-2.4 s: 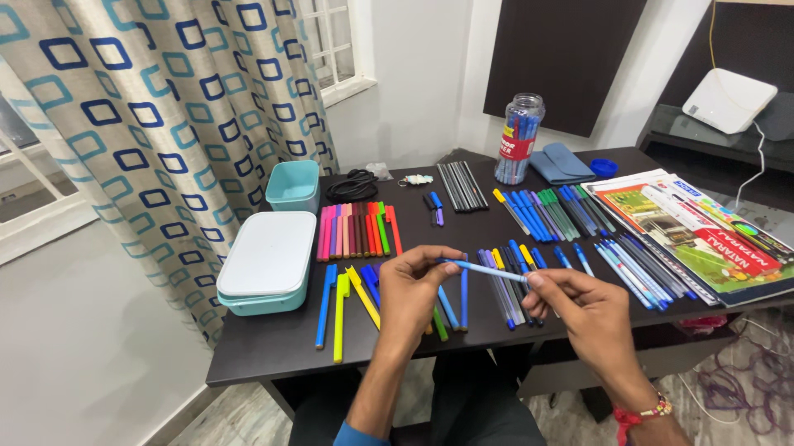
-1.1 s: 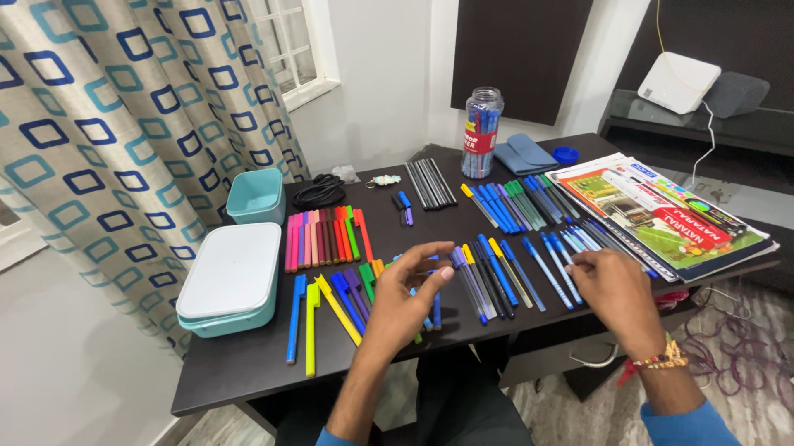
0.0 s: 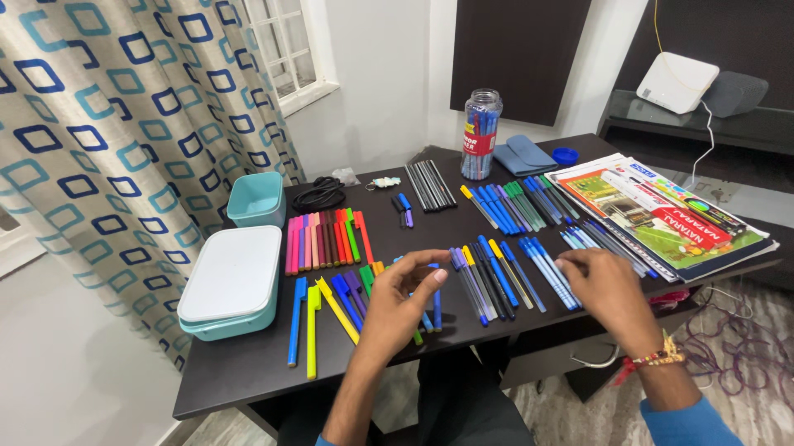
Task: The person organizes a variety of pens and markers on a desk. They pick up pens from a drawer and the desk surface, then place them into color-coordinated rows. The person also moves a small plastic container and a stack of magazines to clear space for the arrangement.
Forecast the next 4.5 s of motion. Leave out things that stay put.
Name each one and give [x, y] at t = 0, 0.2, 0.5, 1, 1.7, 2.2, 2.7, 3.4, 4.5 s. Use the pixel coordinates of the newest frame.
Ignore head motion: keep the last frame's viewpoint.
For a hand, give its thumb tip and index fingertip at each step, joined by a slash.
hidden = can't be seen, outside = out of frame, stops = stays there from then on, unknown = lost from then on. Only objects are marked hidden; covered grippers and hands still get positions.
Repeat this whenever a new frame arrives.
light blue ballpoint pen: [573, 244] [573, 244] [581, 254] [568, 242] [547, 226] [588, 210] [585, 258] stops
left hand: [443, 276]/[446, 259] [441, 273]/[444, 256] [442, 274]/[445, 257] [429, 273]/[432, 255] [391, 264]/[395, 252] [391, 266]/[393, 255] [379, 262]/[384, 252] stops
right hand: [562, 261]/[567, 258] [589, 257]/[594, 254] [584, 265]/[595, 265] [576, 255]/[584, 251] [560, 240]/[558, 235] [595, 227]/[598, 226] [586, 265]/[594, 262] [590, 269]/[596, 267] [609, 267]/[619, 266]

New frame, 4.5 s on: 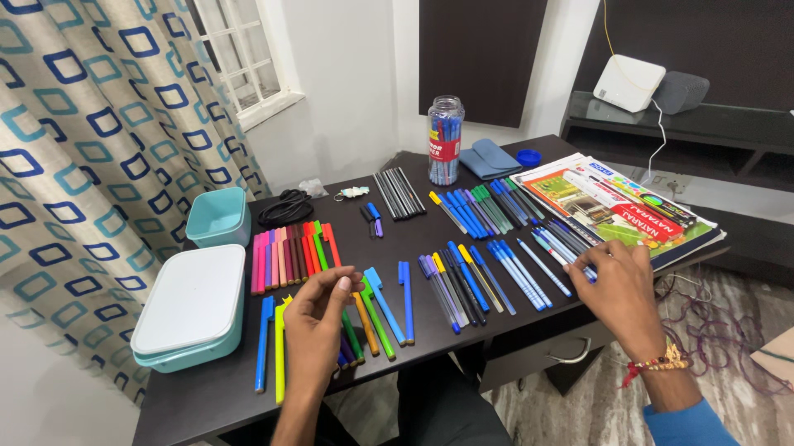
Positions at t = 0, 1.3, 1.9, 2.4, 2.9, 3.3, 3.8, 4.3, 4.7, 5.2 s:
left hand: [345, 282]/[352, 271] [342, 284]/[349, 274] [328, 281]/[334, 270] [332, 283]/[338, 273] [334, 280]/[341, 271] [338, 279]/[344, 270] [340, 280]/[346, 271] [343, 266]/[346, 257] [351, 231]/[349, 221] [366, 214]/[362, 200]
right hand: [570, 268]/[579, 266] [559, 268]/[568, 269] [531, 262]/[539, 258] [481, 300]/[488, 294] [601, 256]/[603, 247] [612, 267]/[587, 256] [603, 260]/[582, 248] [540, 258]/[535, 246] [576, 252]/[586, 236] [652, 252]/[663, 244]

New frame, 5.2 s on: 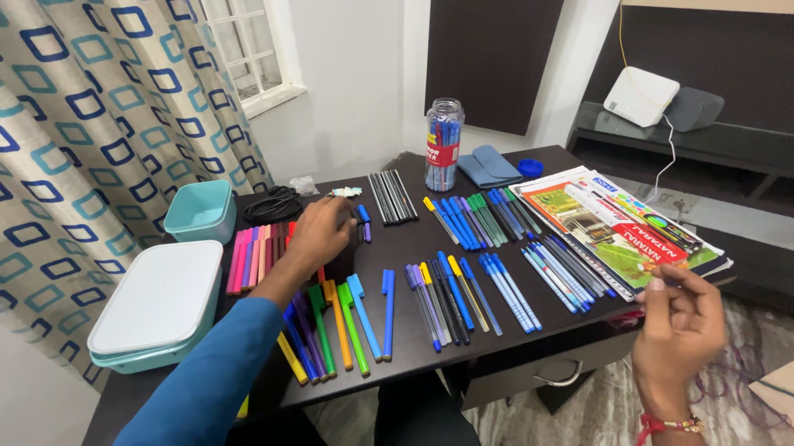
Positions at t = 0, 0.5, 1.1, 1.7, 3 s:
black pen cap: [355, 216] [351, 217] [351, 218] hidden [316, 232]
left hand: [354, 221]/[350, 205] [341, 217]/[349, 206] [353, 220]/[352, 214] [360, 222]/[355, 207] [258, 355]/[236, 322]
right hand: [655, 282]/[668, 274] [646, 300]/[657, 290] [635, 298]/[646, 287] [615, 288]/[620, 275] [359, 376]/[364, 327]

